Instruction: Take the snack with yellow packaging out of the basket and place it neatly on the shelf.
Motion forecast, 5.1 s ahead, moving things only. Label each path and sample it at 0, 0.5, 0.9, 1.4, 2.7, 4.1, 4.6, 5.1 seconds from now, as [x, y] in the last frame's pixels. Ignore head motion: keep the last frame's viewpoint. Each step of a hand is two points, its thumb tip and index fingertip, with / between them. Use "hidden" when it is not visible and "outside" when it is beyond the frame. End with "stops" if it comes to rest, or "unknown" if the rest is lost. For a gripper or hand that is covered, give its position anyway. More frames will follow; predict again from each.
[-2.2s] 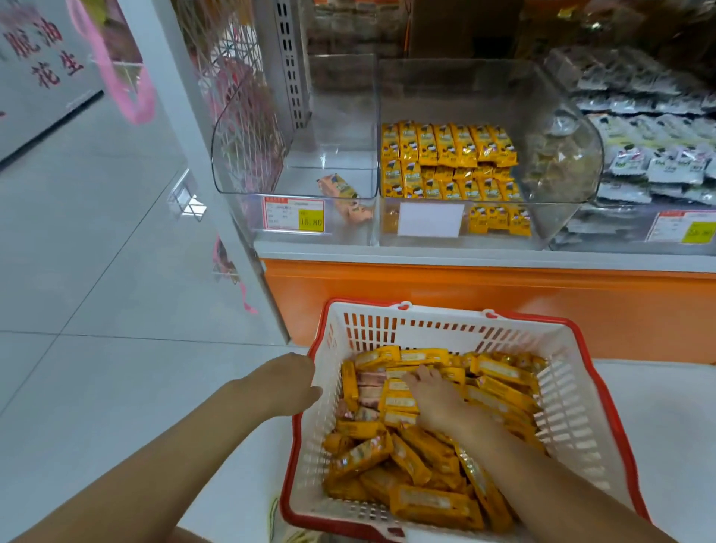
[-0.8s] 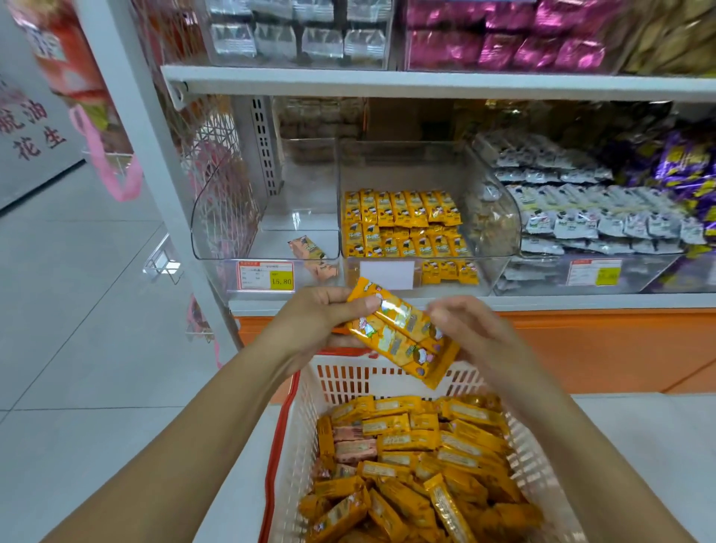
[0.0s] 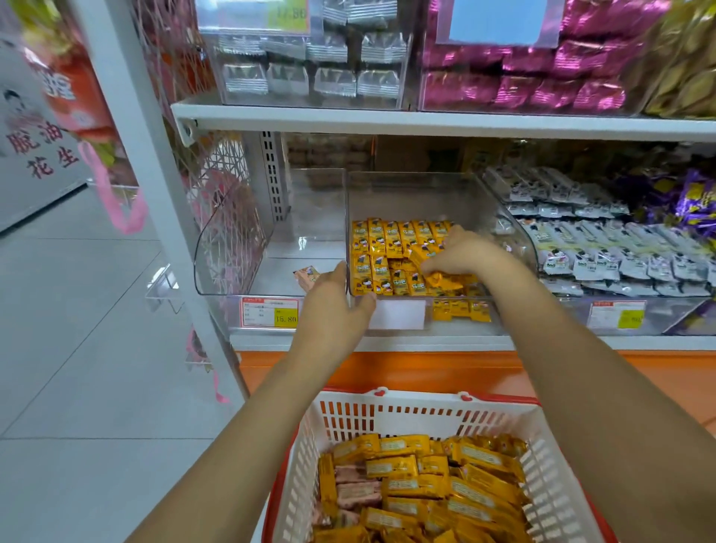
pair of yellow snack packets: [431, 269] [402, 278] [404, 275] [410, 275] stops
yellow snack packet: hidden hidden hidden hidden hidden [425, 387] [435, 391] [445, 405]
yellow snack packet: hidden hidden hidden hidden hidden [453, 383] [518, 379] [490, 407]
left hand: [368, 289]/[368, 275] [366, 288]/[367, 276] [367, 290]/[369, 275] [363, 296]/[360, 275] [321, 490]/[296, 499] [434, 394]/[447, 386] [436, 390]/[448, 388] [448, 396]/[435, 387]
right hand: [419, 272]/[452, 237] [391, 280]/[408, 257] [401, 299]/[400, 258] [401, 258]/[413, 251] [439, 531]/[469, 522] [461, 408]/[461, 380] [537, 370]/[535, 371] [481, 372]/[467, 372]

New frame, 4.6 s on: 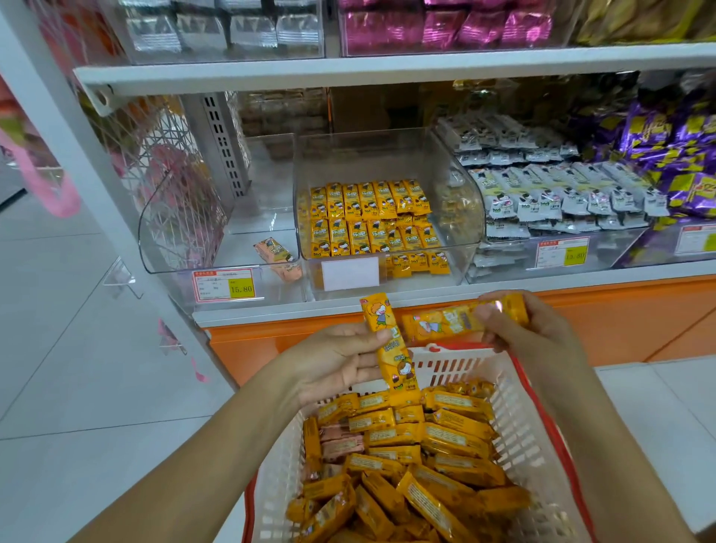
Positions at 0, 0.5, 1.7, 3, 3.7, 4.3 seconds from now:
yellow snack packet: [388, 340] [399, 352] [400, 227] stops
yellow snack packet: [461, 319] [434, 347] [423, 217] [417, 230] stops
left hand: [387, 339]/[403, 337] [397, 342]/[393, 338] [360, 259]/[353, 238] [308, 395]/[299, 410] [291, 462]/[264, 472] [291, 467]/[259, 475]
right hand: [476, 308]/[478, 311] [422, 315]/[416, 319] [400, 253]/[423, 203] [403, 361]/[422, 375] [403, 466]/[411, 458] [376, 499]/[370, 437]

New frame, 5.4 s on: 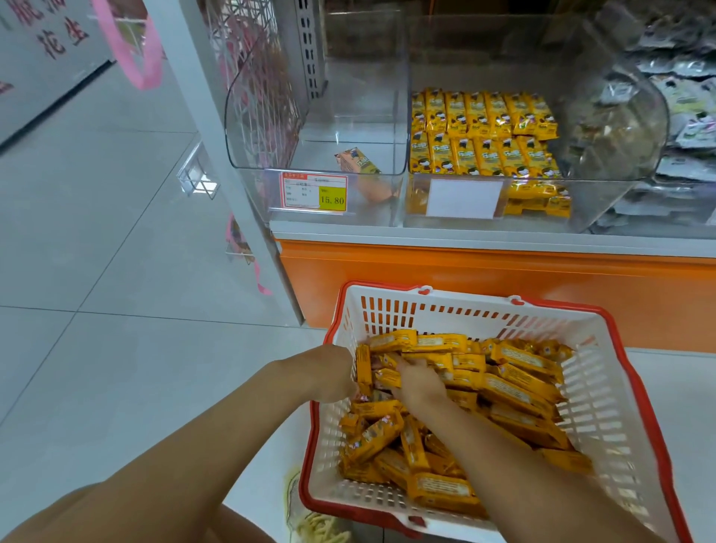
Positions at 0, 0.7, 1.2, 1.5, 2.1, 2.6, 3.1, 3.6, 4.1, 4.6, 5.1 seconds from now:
yellow snack packet: hidden [436, 326] [495, 311] [529, 284] [607, 244] [605, 155] [535, 137] [538, 146] [530, 146] [551, 124] [432, 103]
yellow snack packet: hidden [485, 340] [533, 304] [562, 277] [631, 249] [627, 155] [549, 135] [561, 166] [546, 160] [562, 164] [562, 164]
left hand: [354, 381]/[335, 385] [443, 328]/[451, 327] [519, 326]/[515, 318] [555, 311]/[553, 294] [622, 281]/[640, 269] [526, 141]/[527, 115] [431, 148]/[428, 123] [433, 147]/[431, 120] [433, 148]/[431, 125] [435, 146]/[431, 121] [416, 133]/[422, 93]
right hand: [394, 388]/[394, 353] [493, 341]/[439, 330] [539, 308]/[522, 279] [583, 295]/[605, 240] [593, 290]/[658, 224] [599, 179]/[644, 135] [527, 148]/[558, 149] [528, 153]/[563, 129] [523, 156]/[553, 157] [544, 119]/[556, 137] [422, 81]/[431, 105]

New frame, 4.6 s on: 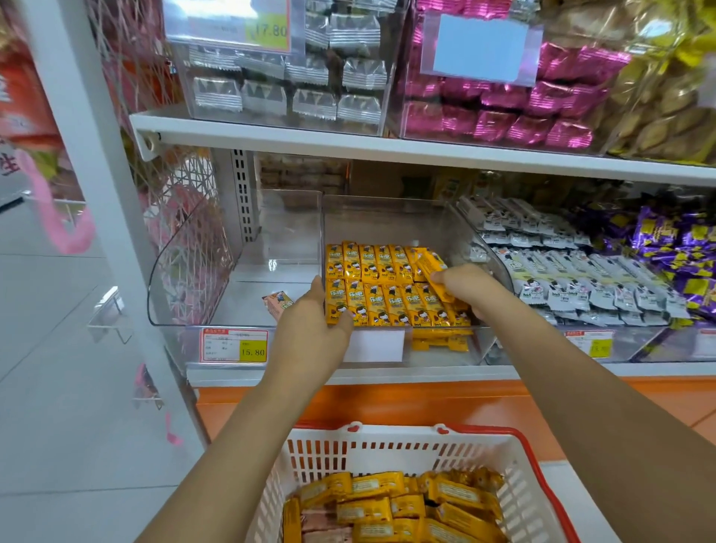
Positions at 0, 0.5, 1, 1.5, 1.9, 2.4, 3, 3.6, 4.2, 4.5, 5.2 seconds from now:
yellow snack packet: [437, 278] [347, 256] [335, 253] stops
pair of yellow snack packets: hidden hidden hidden hidden hidden [362, 519] [357, 529] [357, 495] [373, 460] [372, 388] [374, 253]
left hand: [345, 303]/[341, 281] [329, 293]/[332, 262] [325, 298]/[327, 293] [254, 539]/[251, 504] outside [248, 534]/[230, 541] [249, 537]/[230, 540] [295, 506]/[268, 489] [379, 431]/[374, 425] [385, 371]/[382, 365] [321, 300]/[324, 277]
right hand: [432, 275]/[444, 285] [337, 241]/[347, 256] [349, 222]/[354, 251] [354, 525]/[362, 495] [376, 536]/[364, 495] [372, 537]/[374, 509] outside [355, 495]/[347, 485] [402, 429]/[368, 433] [360, 449]/[378, 371] [363, 250]/[391, 236]

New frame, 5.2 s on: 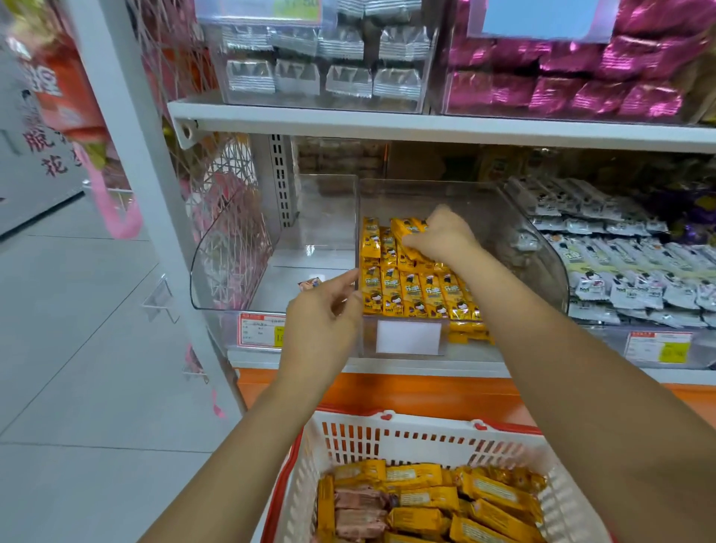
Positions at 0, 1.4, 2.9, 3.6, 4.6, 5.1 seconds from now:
pair of yellow snack packets: hidden hidden [424, 458] [478, 415] [467, 368] [447, 247]
left hand: [355, 289]/[359, 265] [294, 528]/[276, 518] [424, 462]/[424, 450] [482, 416]/[485, 401] [490, 378]/[481, 365] [357, 295]/[348, 265]
right hand: [401, 237]/[431, 222] outside/[409, 499] [433, 476]/[412, 454] [495, 439]/[500, 402] [458, 424]/[489, 356] [446, 247]/[473, 239]

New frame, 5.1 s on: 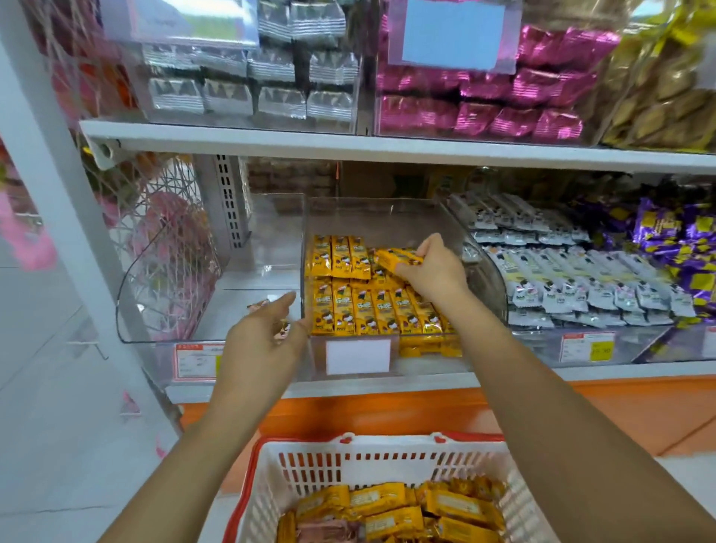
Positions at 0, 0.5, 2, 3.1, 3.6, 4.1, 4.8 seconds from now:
pair of yellow snack packets: [396, 262] [379, 256] [385, 258] stops
pair of yellow snack packets: hidden hidden [369, 518] [372, 470] [388, 436] [370, 327] [416, 246]
left hand: [303, 316]/[293, 286] [300, 304]/[306, 289] outside [356, 473]/[354, 426] [394, 438]/[394, 417] [380, 324]/[366, 314] [314, 306]/[321, 283]
right hand: [394, 263]/[420, 253] [388, 247]/[394, 255] [415, 526]/[376, 482] [403, 522]/[345, 517] [417, 456]/[377, 473] [356, 378]/[381, 318] [415, 239]/[424, 241]

